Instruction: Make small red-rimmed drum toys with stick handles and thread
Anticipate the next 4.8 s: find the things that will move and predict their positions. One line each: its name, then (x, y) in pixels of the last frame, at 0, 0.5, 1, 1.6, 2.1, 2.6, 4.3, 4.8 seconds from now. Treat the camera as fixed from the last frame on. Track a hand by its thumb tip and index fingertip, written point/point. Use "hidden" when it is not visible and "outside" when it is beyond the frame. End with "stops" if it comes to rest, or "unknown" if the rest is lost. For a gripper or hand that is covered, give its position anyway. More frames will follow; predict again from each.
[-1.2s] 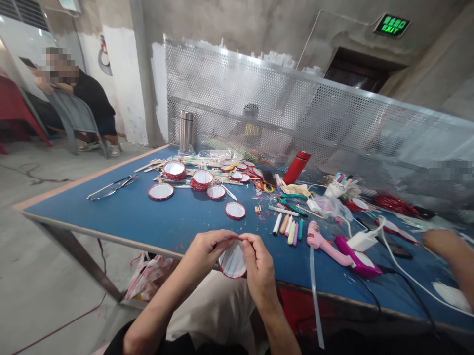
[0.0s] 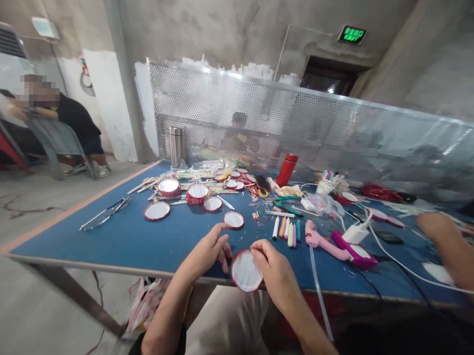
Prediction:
red-rimmed white drum disc: (247, 270) (248, 224) (232, 216) stops
red-rimmed white drum disc: (231, 183) (231, 183) (231, 183) (231, 183) (232, 184) (251, 183) hidden (230, 250)
left hand: (229, 235)/(232, 228) (215, 226)/(211, 225) (241, 262)/(239, 249) (239, 263)/(238, 261) unknown
right hand: (253, 250)/(250, 254) (256, 212)/(250, 212) (274, 194)/(277, 193) (243, 184)/(244, 180) (232, 188)/(232, 184) (251, 176)/(249, 180) (230, 195)/(230, 191) (253, 194)/(255, 193)

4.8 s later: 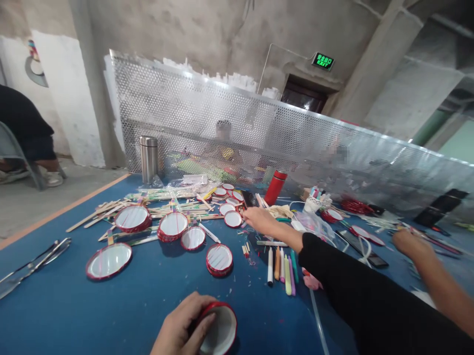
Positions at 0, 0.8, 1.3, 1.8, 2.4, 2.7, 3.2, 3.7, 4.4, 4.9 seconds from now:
red-rimmed white drum disc: (217, 328) (215, 314) (218, 331) (217, 336) outside outside (212, 352) (213, 349) (206, 314) (205, 312)
light blue thread: hidden hidden hidden hidden hidden (212, 307) (212, 300) (211, 297) (206, 330) (200, 340)
left hand: (217, 312)/(221, 309) (211, 300)/(209, 305) (211, 304)/(210, 312) (211, 307)/(210, 317) (218, 326)/(222, 309) (215, 318)/(209, 326) (212, 313)/(207, 324) (211, 311)/(205, 322) (199, 294)/(197, 308) (192, 295)/(190, 302)
right hand: (243, 220)/(244, 218) (245, 238)/(247, 235) (243, 241)/(243, 236) (241, 235)/(241, 229) (219, 324)/(220, 324) (218, 320)/(221, 318) (214, 297)/(221, 297) (213, 289)/(218, 294) (215, 353)/outside outside

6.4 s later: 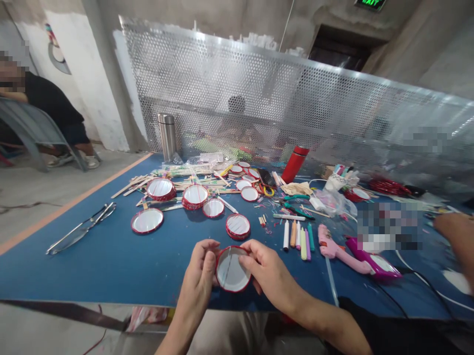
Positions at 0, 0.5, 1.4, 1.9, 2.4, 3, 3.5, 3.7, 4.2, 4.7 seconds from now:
red-rimmed white drum disc: (233, 269) (238, 279) (237, 281) (237, 285) (233, 282) (233, 283) (234, 283) (233, 284) (232, 287) (238, 287)
pink thread: hidden hidden hidden hidden hidden hidden hidden hidden (229, 262) (237, 250)
left hand: (217, 250)/(219, 247) (235, 263)/(233, 271) (237, 262)/(233, 273) (235, 265)/(231, 264) (230, 262)/(227, 269) (231, 262)/(228, 268) (233, 265)/(229, 249) (232, 265)/(232, 257) (230, 267)/(229, 273) (236, 267)/(229, 273)
right hand: (240, 255)/(237, 259) (258, 229)/(258, 233) (263, 204)/(264, 204) (238, 248)/(239, 253) (235, 257)/(238, 259) (231, 260)/(229, 257) (231, 252)/(233, 254) (229, 259)/(233, 262) (230, 263)/(233, 265) (244, 232)/(249, 240)

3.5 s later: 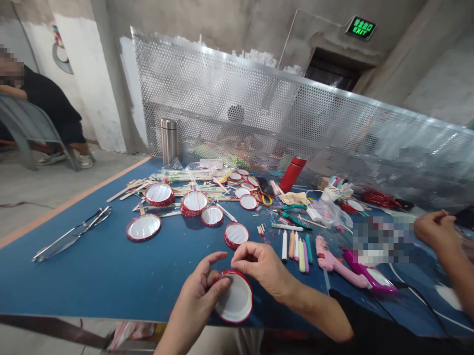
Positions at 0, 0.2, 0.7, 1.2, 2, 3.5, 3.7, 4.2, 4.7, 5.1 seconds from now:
red-rimmed white drum disc: (233, 297) (232, 297) (231, 301) (237, 300) (233, 299) (229, 285) (231, 293) (228, 299) (231, 303) (231, 305)
pink thread: hidden hidden (228, 274) (236, 261) (234, 294) (228, 287) (231, 292) (228, 299) stops
left hand: (233, 276)/(228, 259) (232, 277)/(231, 268) (230, 279)/(227, 285) (236, 279)/(228, 286) (234, 276)/(227, 282) (223, 270)/(218, 267) (226, 277)/(225, 275) (221, 272)/(224, 277) (226, 275)/(228, 283) (227, 276)/(229, 283)
right hand: (231, 263)/(233, 265) (228, 270)/(232, 274) (229, 275)/(232, 277) (245, 243)/(249, 251) (239, 312)/(238, 326) (251, 345)/(240, 337) (248, 295)/(241, 307) (237, 276)/(234, 283) (237, 271)/(237, 278) (241, 263)/(237, 269)

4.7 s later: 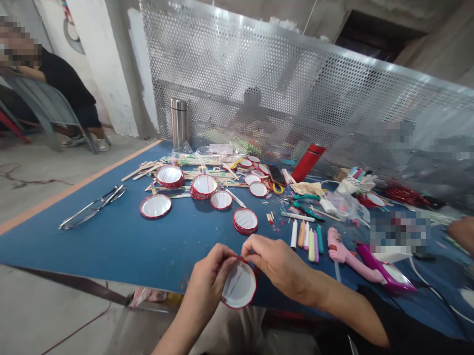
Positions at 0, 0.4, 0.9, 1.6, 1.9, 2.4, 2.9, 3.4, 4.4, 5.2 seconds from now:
thin pale thread: hidden hidden hidden hidden hidden hidden hidden hidden (238, 257) (244, 274)
left hand: (234, 257)/(235, 264) (235, 258)/(237, 265) (227, 247)/(231, 243) (246, 262)/(243, 269) (245, 260)/(243, 269) (243, 258)/(242, 265) (239, 259)/(238, 263) (235, 259)/(234, 263) (240, 263)/(235, 267) (234, 257)/(232, 261)
right hand: (246, 255)/(245, 261) (250, 247)/(245, 253) (250, 264)/(247, 268) (252, 255)/(251, 259) (276, 202)/(277, 201) (271, 204)/(272, 198) (262, 219)/(263, 222) (237, 265)/(239, 265) (243, 251)/(242, 254) (256, 288)/(254, 299)

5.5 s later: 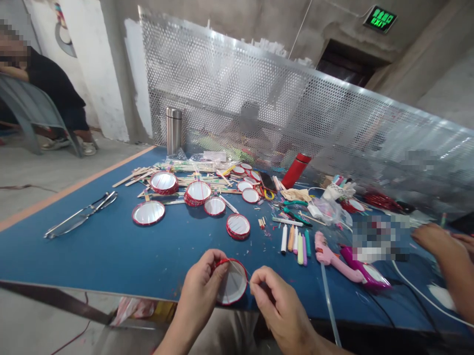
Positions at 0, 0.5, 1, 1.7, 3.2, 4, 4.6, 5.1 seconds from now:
thin pale thread: (239, 275) (242, 289) (234, 288) hidden hidden hidden hidden hidden
left hand: (228, 261)/(227, 265) (228, 260)/(226, 265) (225, 260)/(225, 264) (223, 257)/(223, 260) (227, 265)/(228, 259) (235, 263)/(233, 266) (234, 264)/(233, 269) (230, 264)/(231, 249)
right hand: (254, 282)/(254, 295) (255, 297)/(255, 311) (236, 307)/(239, 314) (246, 274)/(243, 273) (241, 267)/(235, 263) (276, 209)/(277, 207) (269, 208)/(272, 209) (238, 242)/(235, 250)

